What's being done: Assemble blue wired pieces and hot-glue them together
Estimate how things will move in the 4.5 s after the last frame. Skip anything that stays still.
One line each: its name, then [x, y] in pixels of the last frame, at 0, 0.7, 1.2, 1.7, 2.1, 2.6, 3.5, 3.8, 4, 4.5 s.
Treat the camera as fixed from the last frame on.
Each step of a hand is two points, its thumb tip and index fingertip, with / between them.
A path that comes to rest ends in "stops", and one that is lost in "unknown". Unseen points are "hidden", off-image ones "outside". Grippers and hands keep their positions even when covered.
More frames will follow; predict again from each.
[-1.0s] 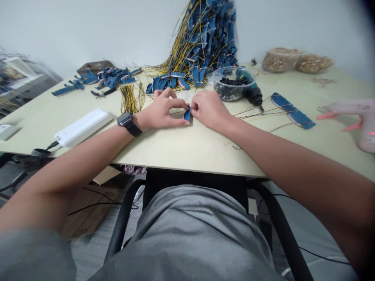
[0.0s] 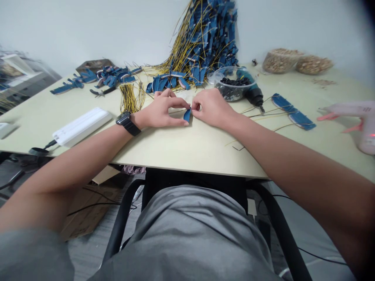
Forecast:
left hand: [192, 128]/[188, 112] [191, 128]/[187, 113] [192, 128]/[188, 112] [193, 128]/[189, 116] [191, 127]/[188, 114] [191, 127]/[189, 111] [189, 119]/[185, 101] [190, 131]/[188, 109] [188, 132]/[191, 113] [187, 134]/[192, 115]
right hand: [195, 109]/[191, 114] [194, 111]/[188, 114] [193, 109]/[191, 115] [193, 110]/[190, 115] [193, 109]/[189, 114] [191, 111]/[189, 117] [196, 108]/[191, 111] [195, 108]/[192, 108] [192, 114]/[191, 111] [188, 117]/[191, 114]

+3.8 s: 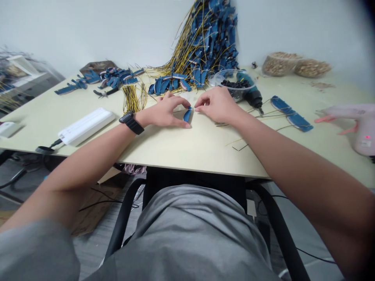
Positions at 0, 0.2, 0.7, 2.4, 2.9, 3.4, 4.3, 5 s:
right hand: [196, 110]/[193, 110] [193, 115]/[192, 112] [189, 118]/[192, 115] [200, 102]/[195, 102] [181, 105]/[188, 110] [184, 116]/[186, 116] [192, 119]/[193, 120] [188, 123]/[192, 122]

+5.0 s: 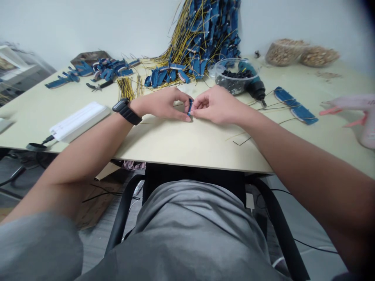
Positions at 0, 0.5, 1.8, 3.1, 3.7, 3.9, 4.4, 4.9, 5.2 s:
left hand: [193, 123]/[188, 116] [189, 117]/[187, 118] [188, 117]/[187, 117] [189, 113]/[191, 115] [188, 113]/[195, 113] [187, 113]/[195, 113] [186, 113]/[189, 116] [187, 112]/[184, 117] [186, 115]/[187, 116]

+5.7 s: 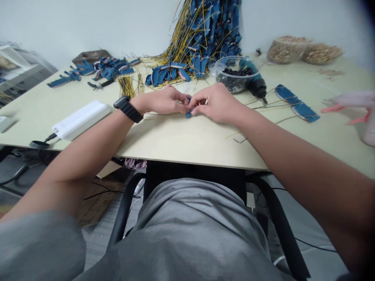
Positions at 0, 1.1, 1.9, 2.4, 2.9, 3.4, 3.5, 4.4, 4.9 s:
small blue piece with yellow and black wires: [189, 109] [188, 112] [188, 113] [189, 112] [192, 108] [193, 106] [195, 107] [194, 102] [185, 103]
left hand: [186, 114]/[188, 114] [185, 114]/[187, 112] [186, 114]/[185, 114] [190, 120]/[187, 113] [191, 120]/[185, 114] [197, 123]/[191, 101] [197, 121]/[193, 99] [188, 100]/[192, 105] [177, 108]/[189, 107]
right hand: [192, 113]/[186, 113] [193, 112]/[186, 113] [194, 114]/[187, 115] [187, 115]/[185, 114] [200, 101]/[200, 102] [192, 112]/[197, 114] [194, 113]/[197, 112] [192, 100]/[193, 102] [183, 101]/[186, 106]

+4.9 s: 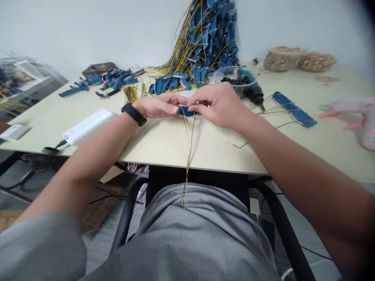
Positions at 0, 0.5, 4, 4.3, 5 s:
small blue piece with yellow and black wires: [186, 111] [170, 88] [185, 117] [185, 115] [188, 115]
pink hot glue gun: [363, 113] [363, 113] hidden hidden [373, 116]
left hand: [179, 116]/[190, 114] [155, 87]/[180, 80] [172, 122]/[193, 114] [175, 117]/[194, 113] [180, 119]/[195, 109]
right hand: [185, 109]/[187, 113] [176, 88]/[195, 105] unknown

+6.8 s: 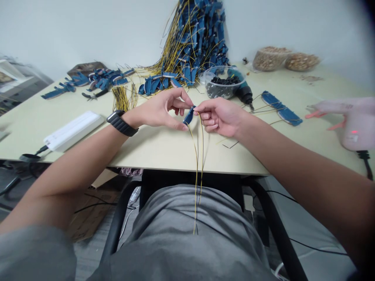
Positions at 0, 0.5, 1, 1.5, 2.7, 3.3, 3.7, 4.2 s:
small blue piece with yellow and black wires: [189, 116] [190, 115] [192, 115] [193, 114] [192, 112] [196, 102] [197, 102] [199, 102]
left hand: [189, 134]/[188, 108] [191, 134]/[189, 108] [191, 135]/[187, 106] [194, 137]/[188, 107] [191, 132]/[188, 105] [200, 117]/[195, 97] [201, 118]/[198, 97] [198, 117]/[203, 94]
right hand: [192, 115]/[202, 110] [194, 112]/[203, 111] [194, 112]/[206, 109] [194, 112]/[207, 107] [193, 111]/[208, 105] [194, 102]/[212, 97] [198, 102]/[213, 99] [200, 99]/[214, 98]

